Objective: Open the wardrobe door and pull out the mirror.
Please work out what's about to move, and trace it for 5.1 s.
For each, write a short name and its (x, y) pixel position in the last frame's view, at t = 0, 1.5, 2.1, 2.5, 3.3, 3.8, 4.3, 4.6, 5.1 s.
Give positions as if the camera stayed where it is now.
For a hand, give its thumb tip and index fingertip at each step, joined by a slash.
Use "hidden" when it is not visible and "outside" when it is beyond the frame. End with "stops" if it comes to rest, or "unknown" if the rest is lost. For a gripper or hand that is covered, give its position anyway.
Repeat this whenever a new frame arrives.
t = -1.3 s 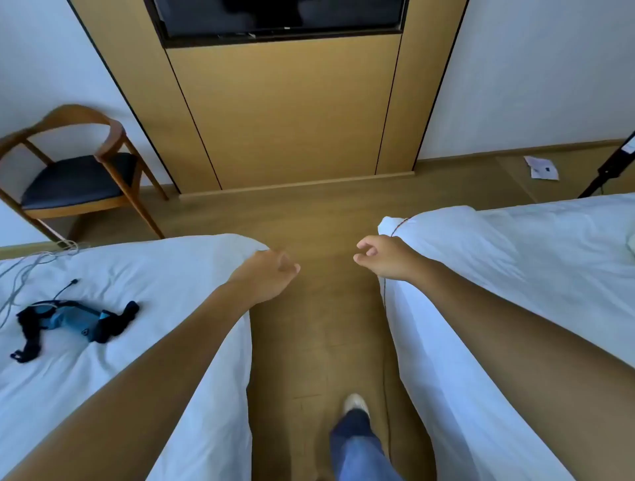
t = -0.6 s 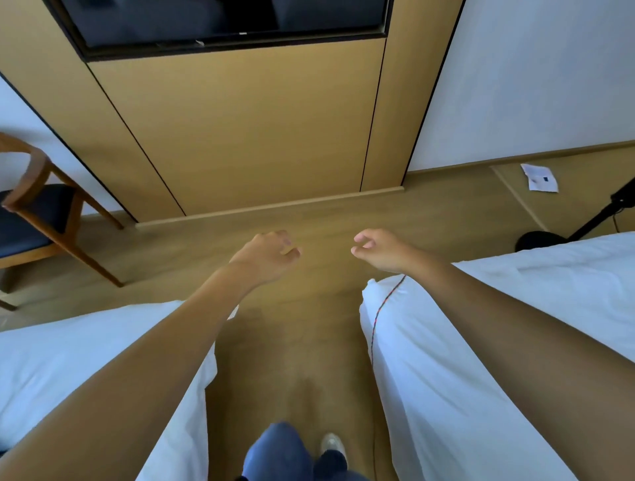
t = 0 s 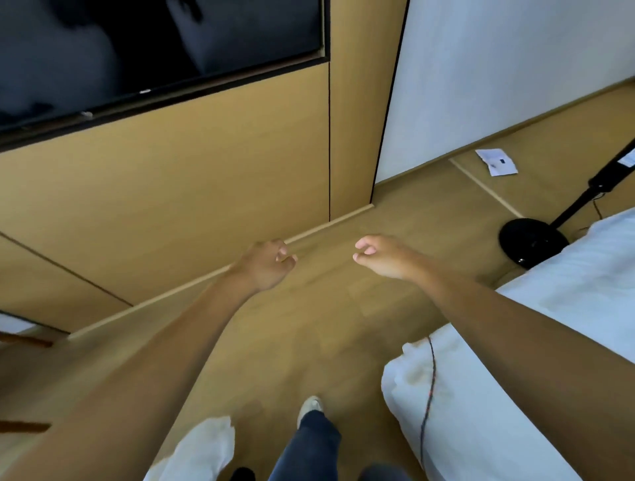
left hand: (294, 256)/(285, 256) (480, 45)/(476, 51) (527, 24)/(525, 29) (568, 9)/(565, 15) outside outside outside outside outside
right hand: (354, 252)/(356, 245) (512, 56)/(517, 60) (556, 33)/(560, 39) (593, 18)/(597, 25) outside outside outside outside outside

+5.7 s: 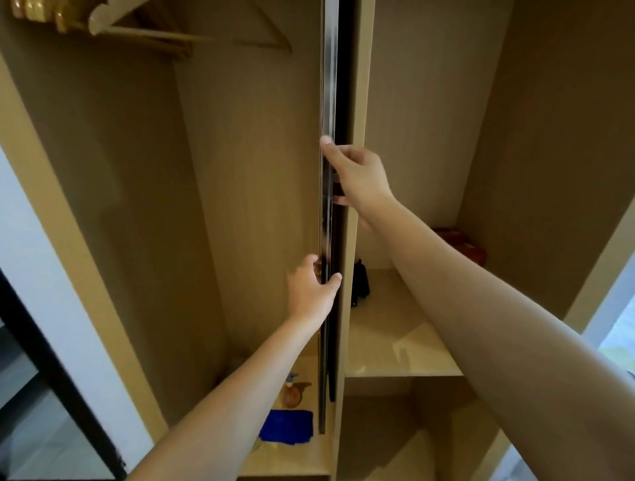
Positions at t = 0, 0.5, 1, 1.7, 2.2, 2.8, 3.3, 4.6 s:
full-length framed mirror: (326, 213) (327, 212) (327, 217) (330, 246) (333, 270) (342, 269) (357, 236) (352, 200)
left hand: (337, 270)/(315, 251) (331, 270)/(321, 267) (332, 281)/(322, 278) (339, 320)/(328, 322) (348, 355)/(335, 358) (363, 368)/(349, 372) (441, 360)/(423, 345) (329, 253)/(318, 209)
right hand: (322, 141)/(327, 151) (324, 165)/(329, 155) (322, 171)/(340, 147) (328, 189)/(343, 162) (342, 213)/(349, 186) (354, 217)/(356, 195) (448, 209)/(439, 197) (437, 207)/(471, 142)

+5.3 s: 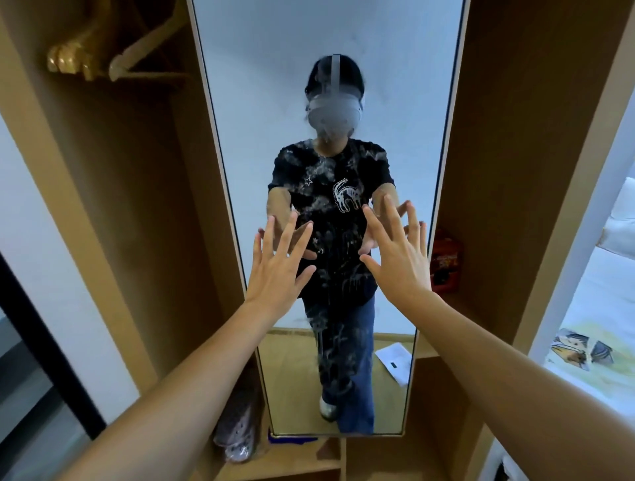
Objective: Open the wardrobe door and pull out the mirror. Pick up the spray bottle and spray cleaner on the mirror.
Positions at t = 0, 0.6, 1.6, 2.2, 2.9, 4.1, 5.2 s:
full-length framed mirror: (332, 208) (325, 210) (371, 347) stops
left hand: (311, 263)/(307, 223) (305, 254)/(306, 215) (294, 265)/(288, 234) (237, 411)/(225, 376) (230, 447)/(217, 423) (257, 424)/(253, 408) (285, 411)/(279, 394)
right hand: (364, 253)/(368, 205) (360, 238)/(361, 196) (349, 255)/(346, 218) (283, 392)/(277, 352) (264, 444)/(255, 408) (272, 435)/(282, 413) (287, 393)/(292, 386)

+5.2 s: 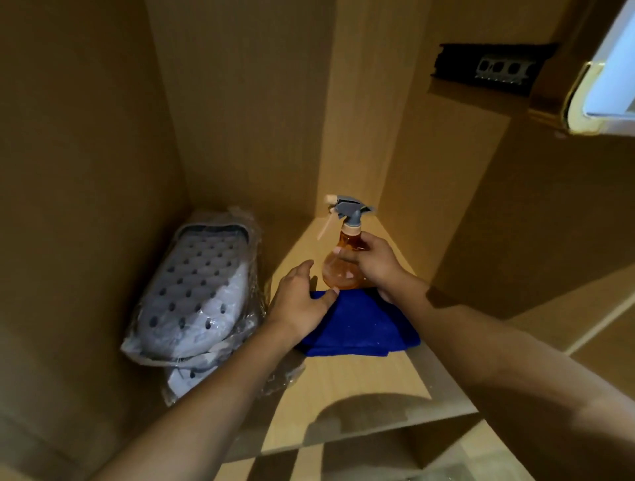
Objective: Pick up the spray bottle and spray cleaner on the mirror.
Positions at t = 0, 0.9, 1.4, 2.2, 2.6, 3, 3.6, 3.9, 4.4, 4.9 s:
orange spray bottle with grey nozzle: (347, 248) (306, 232) hidden hidden hidden hidden hidden hidden hidden hidden
left hand: (338, 284)/(313, 253) (344, 324)/(310, 284) unknown
right hand: (335, 248)/(340, 239) (275, 276)/(287, 273) unknown

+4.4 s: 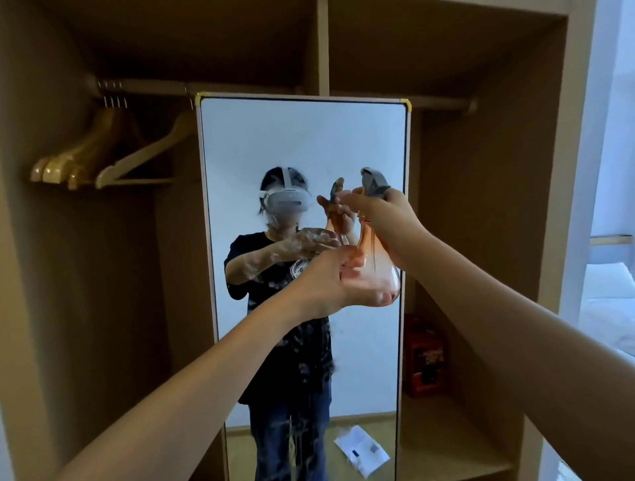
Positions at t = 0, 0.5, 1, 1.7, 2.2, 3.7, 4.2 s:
orange spray bottle with grey nozzle: (371, 243) (392, 219) (386, 218) (352, 225) (313, 228) (237, 285) (247, 294)
left hand: (392, 299)/(373, 259) (410, 269)/(388, 234) (416, 270)/(386, 237) (374, 280)/(353, 245) (331, 282)/(321, 243) (254, 339)/(241, 305) (260, 354)/(259, 305)
right hand: (338, 194)/(346, 199) (373, 159)/(374, 172) (361, 172)/(362, 182) (328, 169)/(336, 186) (292, 168)/(303, 185) (217, 224)/(221, 241) (233, 237)/(224, 249)

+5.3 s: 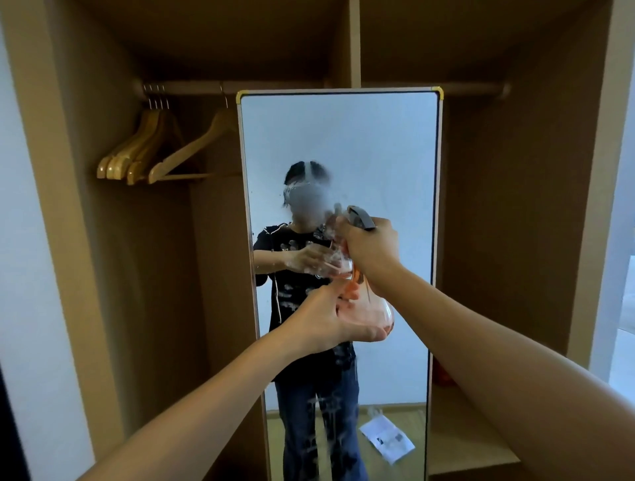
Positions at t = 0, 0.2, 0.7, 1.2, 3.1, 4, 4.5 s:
orange spray bottle with grey nozzle: (364, 278) (373, 278) (403, 273) (436, 269) (395, 326) (350, 330) (328, 338)
left hand: (385, 332)/(364, 282) (391, 334)/(374, 287) (420, 328)/(398, 283) (459, 323)/(433, 275) (415, 377)/(399, 336) (373, 388)/(353, 341) (353, 397)/(334, 348)
right hand: (340, 215)/(346, 237) (355, 221)/(355, 240) (388, 215)/(390, 237) (420, 214)/(430, 229) (374, 269)/(372, 284) (330, 272)/(331, 287) (303, 282)/(305, 298)

